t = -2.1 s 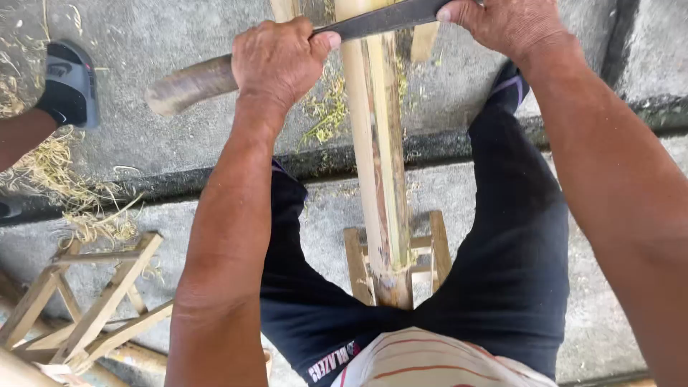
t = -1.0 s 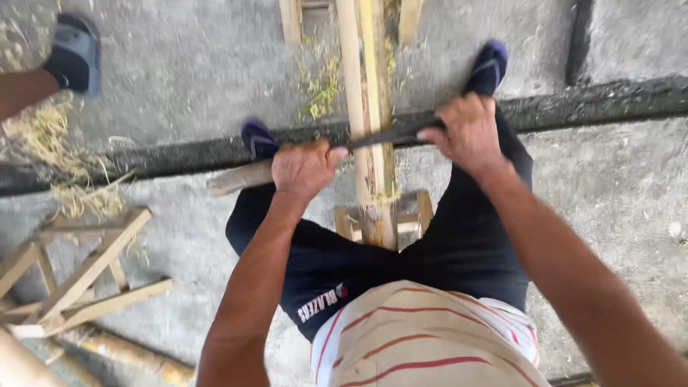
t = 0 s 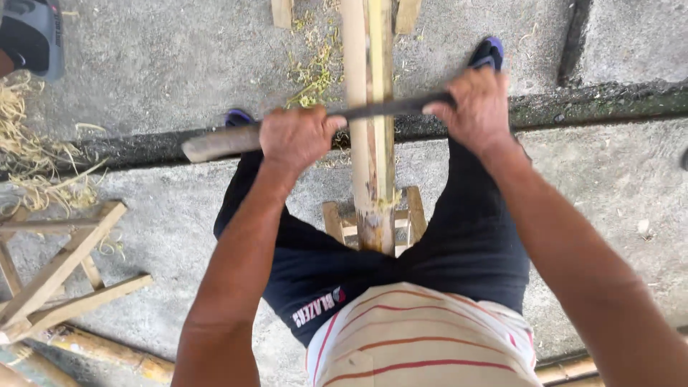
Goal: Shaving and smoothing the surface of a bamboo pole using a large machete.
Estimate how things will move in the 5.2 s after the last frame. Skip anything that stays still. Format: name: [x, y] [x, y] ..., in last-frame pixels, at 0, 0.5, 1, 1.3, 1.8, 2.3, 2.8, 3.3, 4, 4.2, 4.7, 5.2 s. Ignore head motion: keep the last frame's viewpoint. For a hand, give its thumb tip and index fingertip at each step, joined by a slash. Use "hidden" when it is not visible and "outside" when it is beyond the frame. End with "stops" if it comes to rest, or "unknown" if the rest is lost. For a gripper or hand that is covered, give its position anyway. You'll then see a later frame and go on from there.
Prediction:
large machete with wooden handle: [335, 116] [345, 163] [346, 208] [348, 180] [346, 215] [355, 197] [348, 164] [349, 173] [358, 166] [347, 219] [353, 227] [344, 232]
left hand: [347, 120]/[315, 134] [355, 167]/[335, 172] [353, 198]/[332, 201] [352, 190]/[334, 196] [352, 219]/[330, 222] [358, 203]/[341, 205] [347, 194]/[329, 198] [353, 196]/[335, 196] [363, 181]/[340, 189] [354, 226]/[334, 226] [351, 232]/[332, 233] [352, 237]/[334, 241]
right hand: [423, 109]/[452, 93] [425, 160]/[450, 144] [427, 199]/[447, 184] [429, 175]/[450, 160] [424, 208]/[446, 198] [436, 186]/[452, 173] [430, 178]/[450, 160] [434, 190]/[452, 178] [438, 174]/[460, 158] [426, 219]/[443, 210] [547, 75]/[555, 82] [430, 220]/[440, 207]

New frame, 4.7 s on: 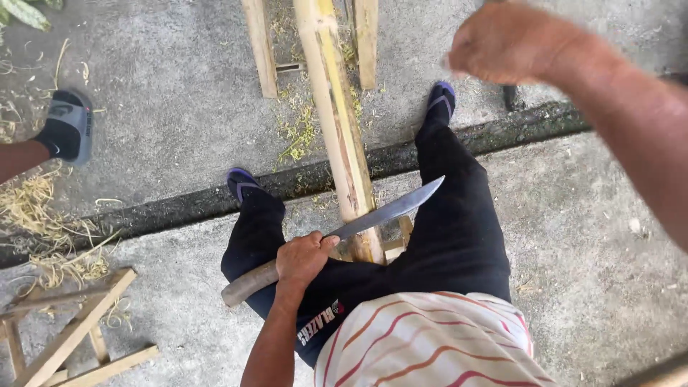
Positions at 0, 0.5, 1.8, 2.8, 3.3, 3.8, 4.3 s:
large machete with wooden handle: [338, 234] [331, 243] [340, 249] [283, 116] [279, 37] [281, 40] [300, 124]
left hand: [336, 238]/[320, 246] [338, 243]/[323, 253] [326, 221]/[323, 223] [290, 121]/[275, 145] [295, 37]/[276, 55] [292, 32]/[273, 51] [309, 120]/[290, 141]
right hand: [443, 59]/[456, 68] [407, 218]/[414, 206] [474, 106]/[474, 75] [356, 75]/[356, 55] [362, 18]/[375, 10] [358, 22]/[372, 5] [368, 105]/[386, 91]

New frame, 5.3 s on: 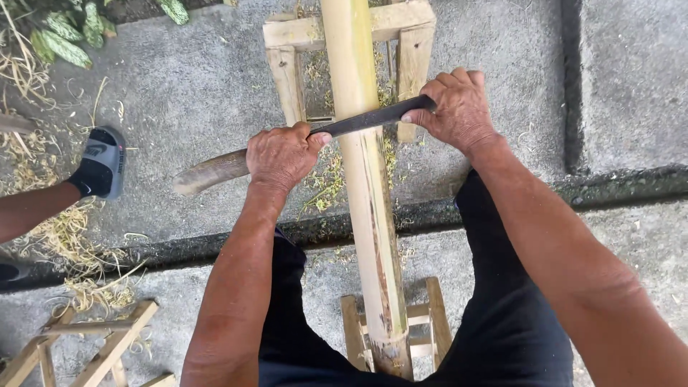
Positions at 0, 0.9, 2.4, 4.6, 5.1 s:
large machete with wooden handle: [318, 132] [360, 278] [359, 280] [317, 151] [309, 166]
left hand: [329, 135]/[304, 142] [359, 283]/[341, 284] [355, 289]/[337, 293] [318, 158]/[294, 170] [317, 164]/[290, 180]
right hand: [403, 123]/[426, 104] [477, 107]/outside [416, 229]/[422, 180] [421, 123]/[441, 122] [405, 147]/[423, 127]

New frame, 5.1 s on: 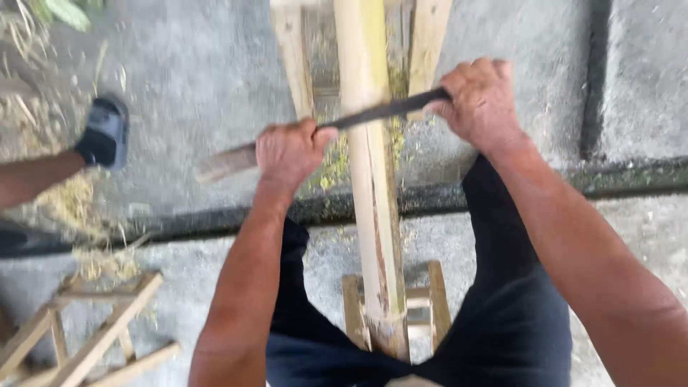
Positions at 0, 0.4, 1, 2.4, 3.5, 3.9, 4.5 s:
large machete with wooden handle: [327, 128] [320, 119] [344, 233] [325, 128] [349, 275] [349, 280] [351, 296]
left hand: [335, 124]/[307, 142] [333, 123]/[307, 137] [352, 233]/[322, 247] [336, 132]/[307, 146] [353, 268]/[330, 273] [356, 282]/[332, 286] [356, 286]/[335, 292]
right hand: [424, 110]/[443, 91] [418, 104]/[439, 93] [432, 220]/[450, 204] unknown

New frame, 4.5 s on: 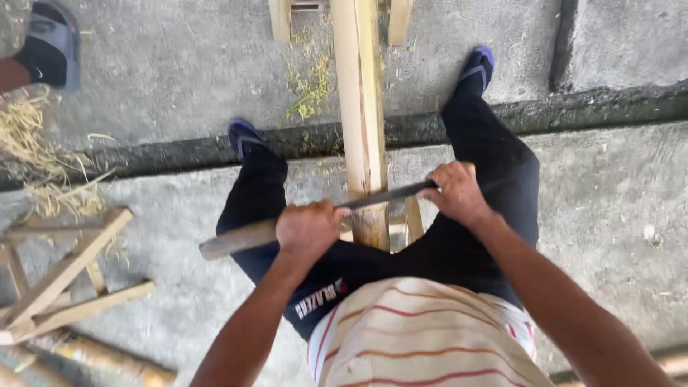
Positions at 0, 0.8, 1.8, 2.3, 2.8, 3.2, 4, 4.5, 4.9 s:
large machete with wooden handle: [338, 210] [339, 211] [340, 186] [337, 188] [338, 191] [334, 186] outside [304, 8] [311, 90]
left hand: [343, 196]/[322, 205] [347, 209]/[326, 214] [350, 189]/[330, 197] [348, 189]/[328, 194] [350, 193]/[329, 199] [346, 190]/[326, 197] outside/[284, 3] [315, 6]/[290, 40] [324, 85]/[297, 109]
right hand: [426, 176]/[434, 164] [423, 184]/[437, 170] [428, 175]/[436, 158] [425, 177]/[433, 160] [424, 180]/[431, 165] [425, 175]/[434, 156] outside outside [402, 63]/[420, 51]

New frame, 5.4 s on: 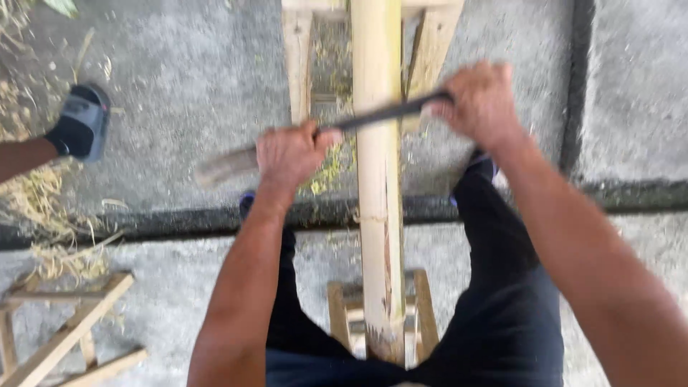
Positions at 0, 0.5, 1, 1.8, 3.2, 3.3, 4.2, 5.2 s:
large machete with wooden handle: [329, 129] [335, 126] [330, 126] [335, 248] [326, 212] [327, 249] [333, 266] [344, 289]
left hand: [341, 130]/[314, 147] [351, 125]/[318, 140] [346, 132]/[310, 148] [345, 255]/[317, 261] [334, 220]/[304, 229] [337, 250]/[308, 255] [345, 269]/[315, 276] [356, 298]/[334, 294]
right hand: [427, 108]/[448, 94] [432, 112]/[444, 98] [432, 120]/[441, 113] [425, 242]/[439, 225] [412, 203]/[430, 184] [415, 233]/[431, 217] [421, 255]/[437, 238] [433, 277]/[447, 258]

